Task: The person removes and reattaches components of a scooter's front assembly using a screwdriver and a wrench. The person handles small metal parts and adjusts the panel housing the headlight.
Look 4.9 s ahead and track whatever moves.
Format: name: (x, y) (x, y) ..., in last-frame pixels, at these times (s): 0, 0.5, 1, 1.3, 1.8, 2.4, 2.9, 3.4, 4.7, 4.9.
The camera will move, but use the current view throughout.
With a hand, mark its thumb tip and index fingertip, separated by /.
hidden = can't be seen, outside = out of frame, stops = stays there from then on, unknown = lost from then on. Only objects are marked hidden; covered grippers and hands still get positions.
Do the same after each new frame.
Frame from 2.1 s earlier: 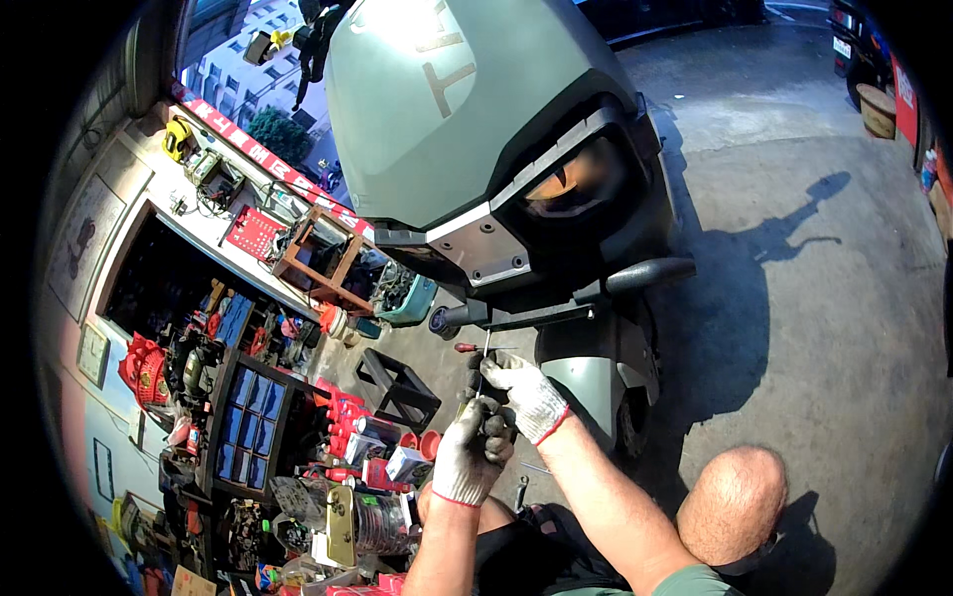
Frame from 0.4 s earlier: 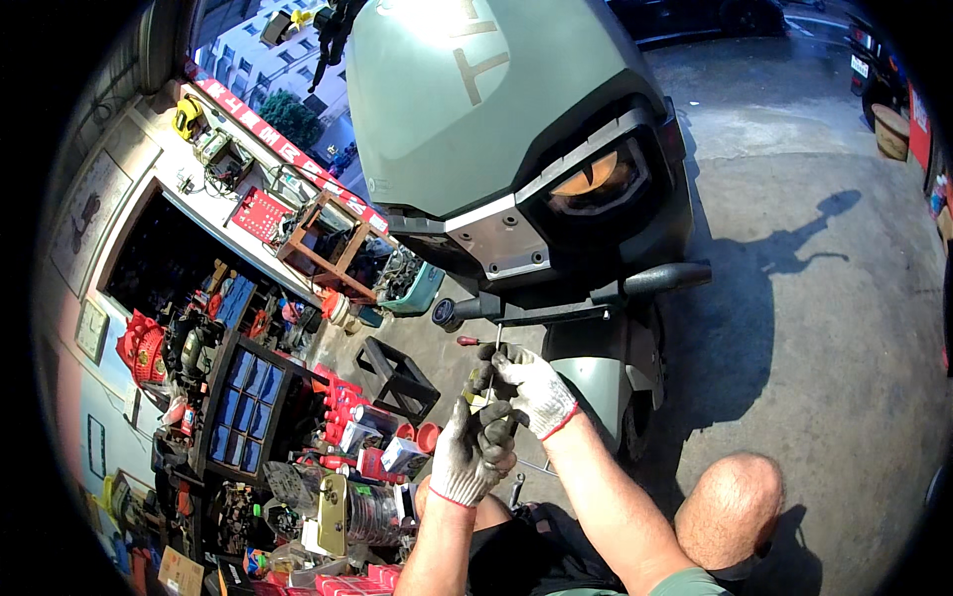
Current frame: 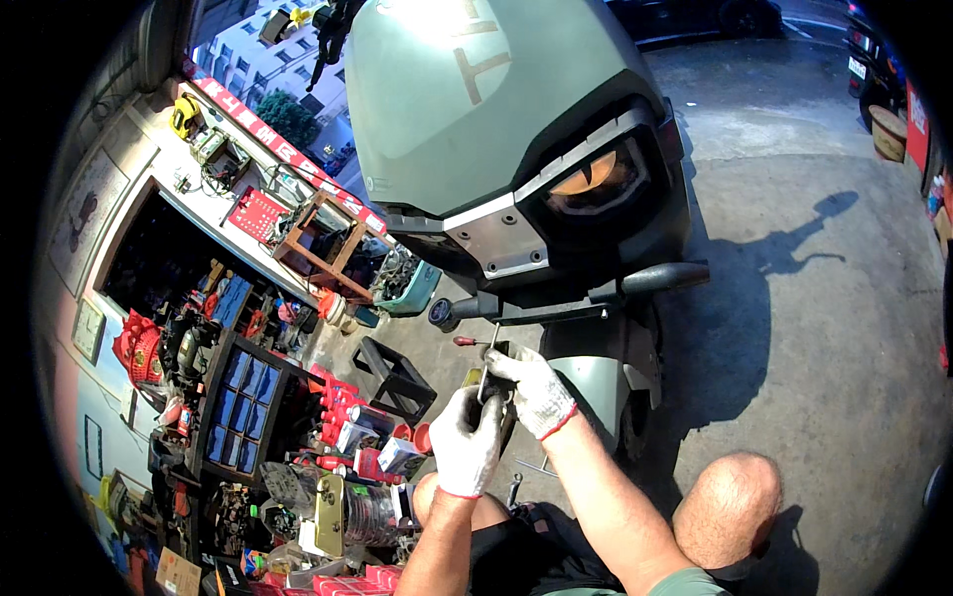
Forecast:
silver L-shaped hex key: (487, 365) (490, 362) (490, 365) (489, 366) (491, 373) (609, 373) (609, 364) (603, 363) (603, 359) (618, 354)
left hand: (485, 398)/(490, 395) (475, 392)/(497, 393) (475, 397)/(511, 414) (471, 396)/(493, 413) (479, 406)/(491, 422) (585, 416)/(604, 429) (592, 415)/(611, 424) (562, 409)/(586, 406) (594, 322)/(613, 323) (610, 315)/(623, 322)
right hand: (492, 356)/(486, 353) (500, 354)/(486, 348) (492, 349)/(488, 348) (494, 347)/(489, 348) (493, 357)/(492, 361) (608, 348)/(602, 354) (604, 342)/(600, 350) (608, 337)/(595, 342) (612, 343)/(598, 343) (610, 360)/(614, 368)

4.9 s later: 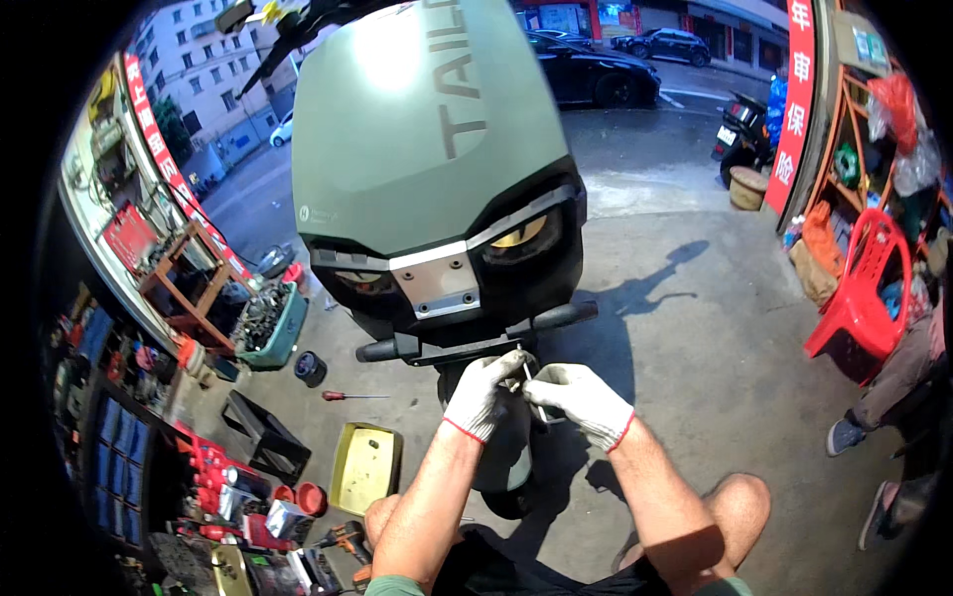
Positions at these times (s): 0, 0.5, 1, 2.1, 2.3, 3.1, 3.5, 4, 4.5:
silver L-shaped hex key: (530, 383) (543, 384) (544, 386) (542, 381) (546, 380) (549, 383) (548, 383) (554, 397) (506, 439)
left hand: (518, 352)/(528, 357) (538, 355)/(552, 361) (537, 354)/(549, 360) (532, 351)/(552, 355) (536, 353)/(555, 358) (540, 349)/(556, 356) (540, 348)/(554, 358) (557, 368)/(568, 374) (507, 404)/(513, 417)
right hand: (528, 387)/(529, 394) (538, 392)/(536, 396) (539, 389)/(540, 391) (540, 383)/(537, 386) (539, 390)/(542, 393) (552, 412)/(564, 406) (544, 399)/(537, 393) (548, 418)/(546, 422) (570, 379)/(570, 385)

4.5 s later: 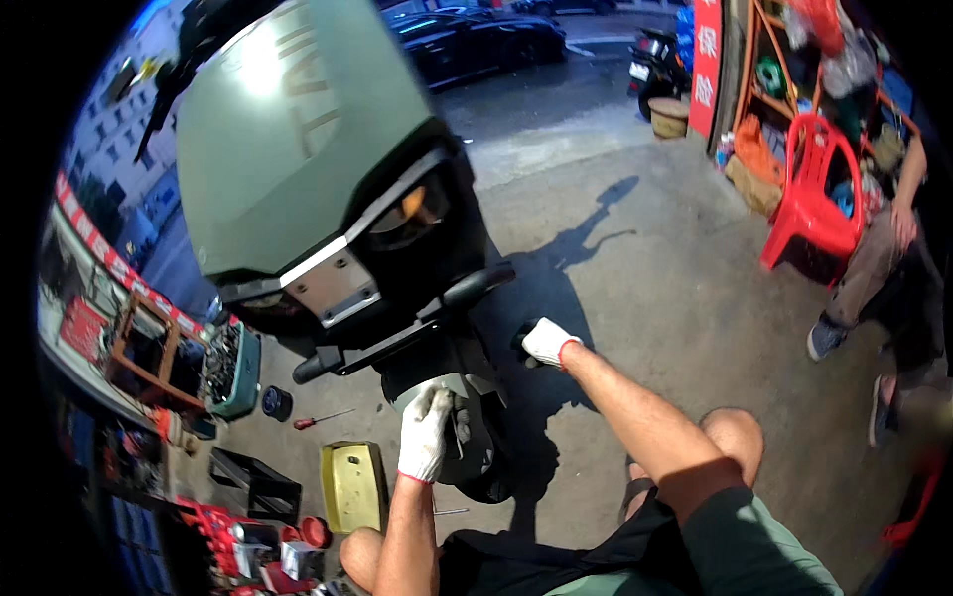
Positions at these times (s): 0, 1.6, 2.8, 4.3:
silver L-shaped hex key: (454, 428) (465, 399) (484, 327) (466, 323)
left hand: (446, 392)/(456, 403) (464, 399)/(470, 396) (443, 342)/(452, 339) (441, 329)/(453, 330)
right hand: (514, 348)/(516, 355) (472, 363)/(466, 366) (525, 304)/(524, 305) (491, 304)/(475, 294)

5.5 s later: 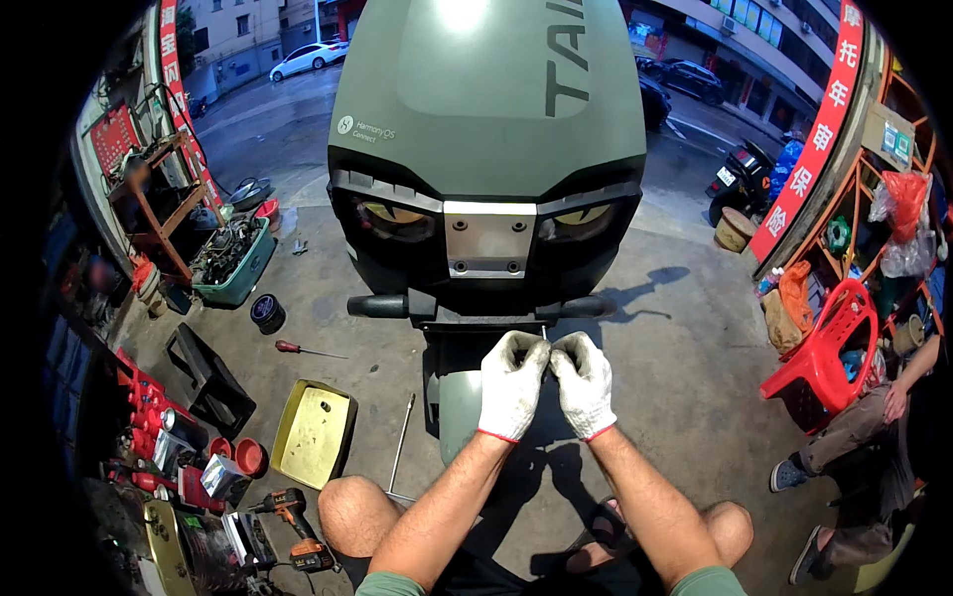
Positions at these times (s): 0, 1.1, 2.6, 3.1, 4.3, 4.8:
right hand: (554, 355)/(557, 352) (576, 350)/(573, 335) (580, 354)/(579, 345) (566, 349)/(573, 348) stops

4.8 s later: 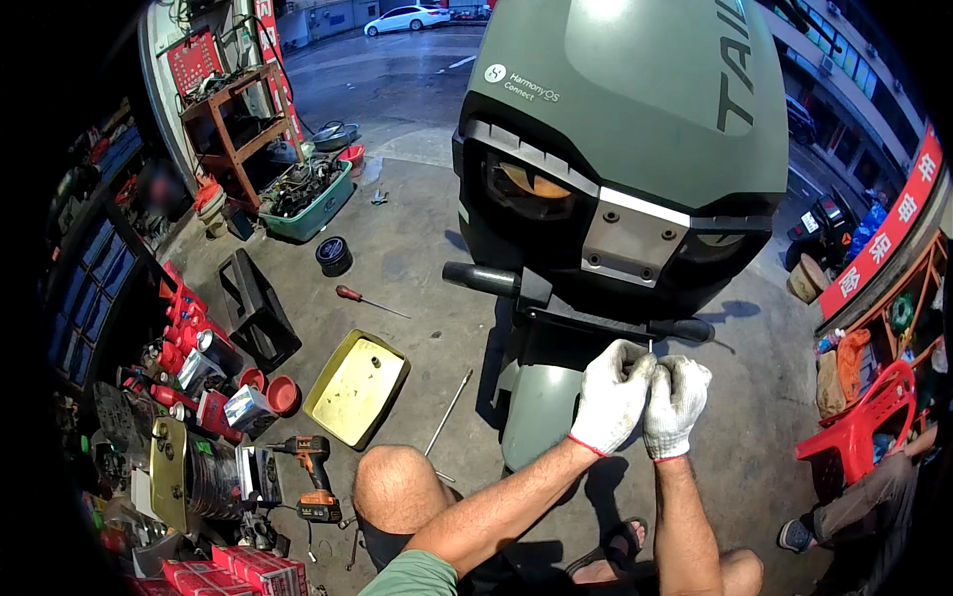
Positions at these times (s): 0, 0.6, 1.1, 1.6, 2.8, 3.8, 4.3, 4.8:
silver L-shaped hex key: (652, 353) (651, 352) (651, 352) (592, 341) (547, 311) (552, 326) (551, 312) (554, 312)
left hand: (650, 359)/(648, 359) (650, 359)/(647, 359) (648, 356)/(646, 360) (580, 337)/(588, 346) (544, 319)/(560, 309) (549, 329)/(556, 336) (539, 321)/(552, 314) (543, 319)/(560, 308)
right hand: (659, 371)/(661, 370) (658, 372)/(660, 370) (659, 370)/(659, 367) (610, 355)/(611, 343) (568, 324)/(562, 314) (568, 346)/(568, 339) (571, 333)/(568, 320) (575, 334)/(576, 323)

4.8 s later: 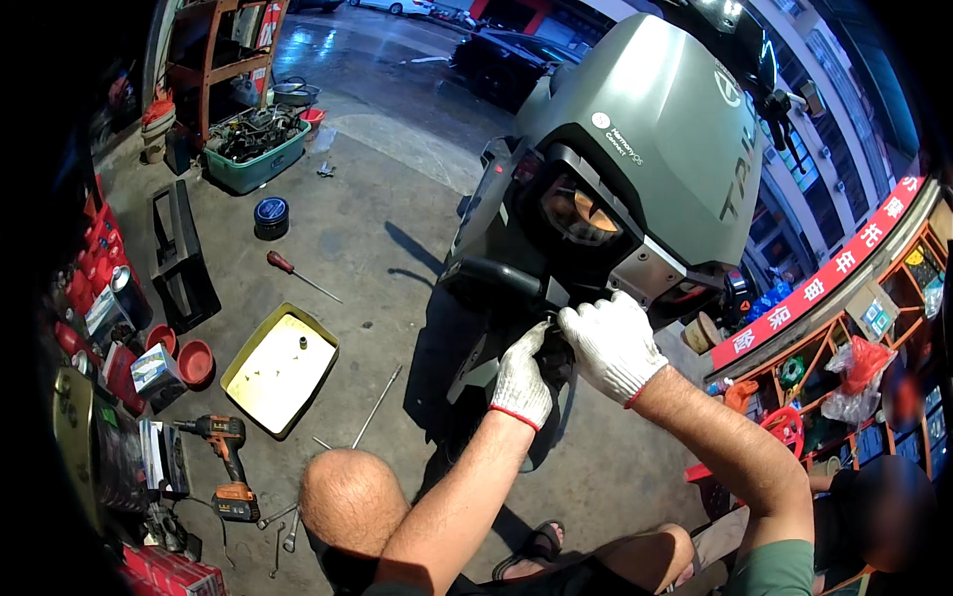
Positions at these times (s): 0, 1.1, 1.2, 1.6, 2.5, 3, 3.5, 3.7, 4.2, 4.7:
silver L-shaped hex key: (554, 319) (552, 327) (551, 329) (547, 328) (549, 330) (587, 357) (615, 366) stops
left hand: (537, 324)/(552, 316) (546, 334)/(549, 335) (547, 334)/(551, 336) (547, 334)/(550, 336) (547, 334)/(548, 337) (583, 358)/(585, 362) (612, 368)/(610, 367) stops
right hand: (578, 339)/(580, 329) (576, 344)/(575, 334) (573, 345)/(575, 336) (562, 343)/(567, 337) (560, 339)/(565, 338) (596, 367)/(600, 365) (622, 378)/(621, 375) (618, 378)/(620, 377) (625, 376)/(630, 377) (617, 378)/(617, 375)

